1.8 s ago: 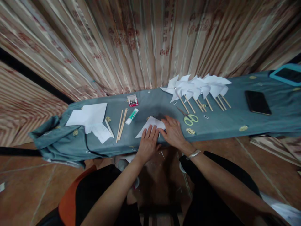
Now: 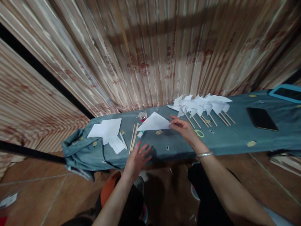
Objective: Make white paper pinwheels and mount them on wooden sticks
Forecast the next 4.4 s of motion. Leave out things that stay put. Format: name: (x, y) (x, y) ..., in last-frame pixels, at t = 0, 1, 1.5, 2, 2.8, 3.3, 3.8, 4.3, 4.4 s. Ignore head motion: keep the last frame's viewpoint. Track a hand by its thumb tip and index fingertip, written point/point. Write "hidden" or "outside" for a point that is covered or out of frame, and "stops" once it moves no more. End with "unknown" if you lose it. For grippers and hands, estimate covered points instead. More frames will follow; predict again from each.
white paper square with diagonal creases: (154, 123) (163, 131) (163, 121) (155, 116) (151, 119) (151, 120) (154, 120) stops
scissors with light green handles: (198, 131) (194, 132) (190, 125) (190, 131) (176, 148) stops
left hand: (137, 144)/(142, 142) (151, 135)/(153, 132) (156, 124)/(155, 123) (147, 122)/(147, 120) (142, 124)/(141, 122) (142, 124)/(142, 122) (144, 125)/(142, 121) stops
right hand: (169, 126)/(169, 125) (195, 134)/(195, 131) (192, 129)/(189, 127) (191, 134)/(185, 133) (175, 154)/(169, 150) stops

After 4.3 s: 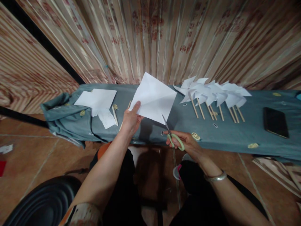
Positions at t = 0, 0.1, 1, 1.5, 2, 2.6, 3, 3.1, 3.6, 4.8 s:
white paper square with diagonal creases: (153, 98) (153, 98) (154, 99) (154, 99) (155, 100) (157, 103) (158, 103) stops
left hand: (140, 102)/(140, 97) (140, 101)/(141, 97) (141, 102)/(143, 100) (143, 102)/(143, 101) (143, 103)/(143, 101) (144, 105)/(146, 103) (145, 106)/(146, 104) (145, 106)/(147, 104) (146, 106)/(147, 104) (147, 107)/(148, 107)
right hand: (170, 139)/(163, 135) (169, 140)/(163, 134) (169, 141)/(163, 135) (169, 140)/(163, 135) (167, 140)/(162, 135) (166, 139)/(165, 133) (166, 140)/(166, 135) (165, 140)/(167, 137) (165, 138)/(165, 138) (163, 138)/(167, 140)

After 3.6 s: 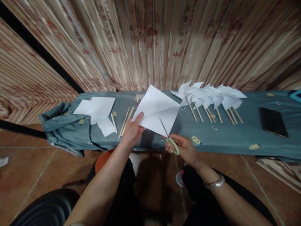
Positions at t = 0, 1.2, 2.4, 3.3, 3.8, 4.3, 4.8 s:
white paper square with diagonal creases: (156, 110) (157, 111) (147, 107) (162, 130) (167, 108) (153, 109) (141, 108)
scissors with light green handles: (168, 138) (169, 138) (172, 142) (185, 121) (192, 111) (176, 114) (164, 137)
left hand: (145, 112)/(146, 110) (146, 113)/(146, 113) (136, 110)/(135, 109) (142, 113)/(150, 116) (167, 131)/(164, 125) (156, 118)/(151, 110) (139, 112)/(135, 107)
right hand: (165, 144)/(165, 143) (163, 144)/(167, 146) (172, 149)/(168, 149) (176, 129)/(178, 123) (181, 112)/(184, 111) (165, 118)/(169, 116) (157, 141)/(157, 139)

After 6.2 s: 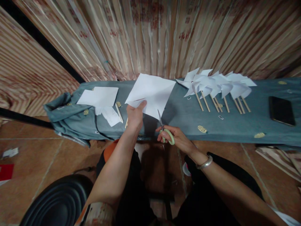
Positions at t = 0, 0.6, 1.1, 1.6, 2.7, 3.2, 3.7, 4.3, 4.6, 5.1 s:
white paper square with diagonal creases: (150, 95) (150, 95) (149, 94) (155, 96) (156, 98) stops
left hand: (148, 100)/(142, 92) (147, 100)/(141, 92) (147, 99)/(140, 92) (152, 101)/(146, 93) (153, 103)/(147, 94) (154, 105)/(149, 95) stops
right hand: (159, 133)/(157, 134) (158, 134)/(157, 132) (157, 134)/(157, 133) (159, 132)/(158, 132) (158, 130)/(159, 125) (159, 129)/(161, 122) stops

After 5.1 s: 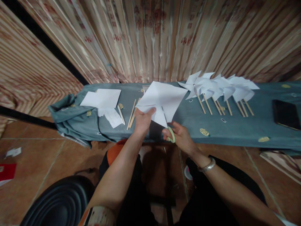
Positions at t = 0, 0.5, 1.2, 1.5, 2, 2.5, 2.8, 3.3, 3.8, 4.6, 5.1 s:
white paper square with diagonal creases: (160, 102) (159, 103) (152, 103) (170, 118) (181, 113) (189, 91) (187, 88) (163, 79) (164, 84) (166, 86) (166, 87)
scissors with light green handles: (168, 127) (168, 127) (191, 124) (207, 112) (209, 109) (215, 101) (215, 98) (185, 118) (180, 123) stops
left hand: (157, 106)/(151, 98) (157, 106)/(152, 99) (150, 107)/(145, 98) (164, 119)/(162, 113) (167, 111)/(161, 104) (193, 107)/(183, 104) (188, 99)/(179, 95) (166, 90)/(159, 87) (165, 96)/(160, 92) (167, 97)/(161, 92) (168, 97)/(161, 92)
right hand: (161, 131)/(164, 126) (161, 131)/(164, 129) (189, 126)/(183, 128) (200, 113)/(195, 112) (197, 115)/(199, 110) (204, 100)/(203, 100) (203, 97)/(201, 97) (181, 120)/(174, 120) (175, 125)/(170, 125) (175, 123)/(170, 125) (176, 123)/(171, 125)

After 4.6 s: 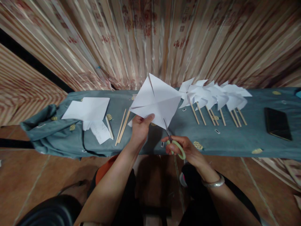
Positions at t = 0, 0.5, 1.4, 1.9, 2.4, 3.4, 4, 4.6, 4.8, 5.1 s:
white paper square with diagonal creases: (156, 102) (157, 102) (158, 104) (157, 103) (159, 106) (163, 109) (163, 109) (162, 109) (162, 110) (155, 109)
left hand: (157, 115)/(151, 107) (158, 115)/(151, 107) (158, 116)/(155, 111) (158, 116)/(155, 111) (160, 119)/(157, 116) (162, 122)/(159, 118) (162, 122)/(159, 119) (162, 122)/(159, 117) (162, 122)/(158, 117) (155, 118)/(151, 109)
right hand: (167, 145)/(162, 143) (167, 145)/(162, 143) (165, 145)/(162, 141) (164, 145)/(162, 140) (164, 143)/(164, 139) (165, 143)/(169, 143) (164, 141)/(167, 143) (164, 141)/(166, 141) (163, 142)/(164, 140) (167, 151)/(167, 148)

